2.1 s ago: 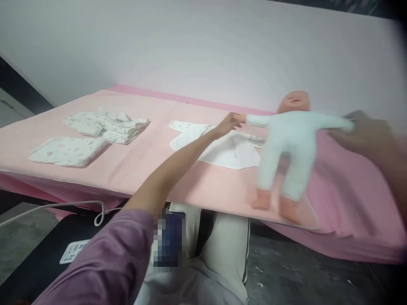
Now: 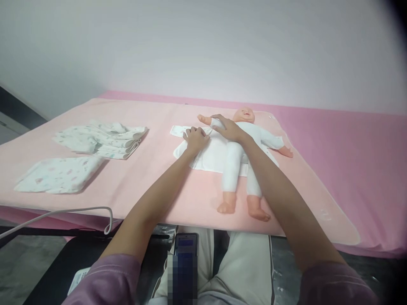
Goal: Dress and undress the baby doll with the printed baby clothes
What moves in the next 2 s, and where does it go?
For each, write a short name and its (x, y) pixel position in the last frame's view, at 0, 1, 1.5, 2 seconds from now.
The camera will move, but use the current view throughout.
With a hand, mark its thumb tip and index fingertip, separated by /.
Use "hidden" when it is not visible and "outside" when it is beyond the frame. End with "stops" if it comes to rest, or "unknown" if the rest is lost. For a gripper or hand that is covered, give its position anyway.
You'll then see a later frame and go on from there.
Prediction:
baby doll with white cloth body: (244, 142) (244, 144) (220, 137) (227, 142)
left hand: (207, 136)/(204, 136) (205, 130)/(206, 127) (204, 123)/(208, 125) (209, 129)/(207, 123)
right hand: (213, 128)/(210, 119) (260, 136)/(256, 126) (240, 122)/(239, 115) (243, 131)/(243, 120)

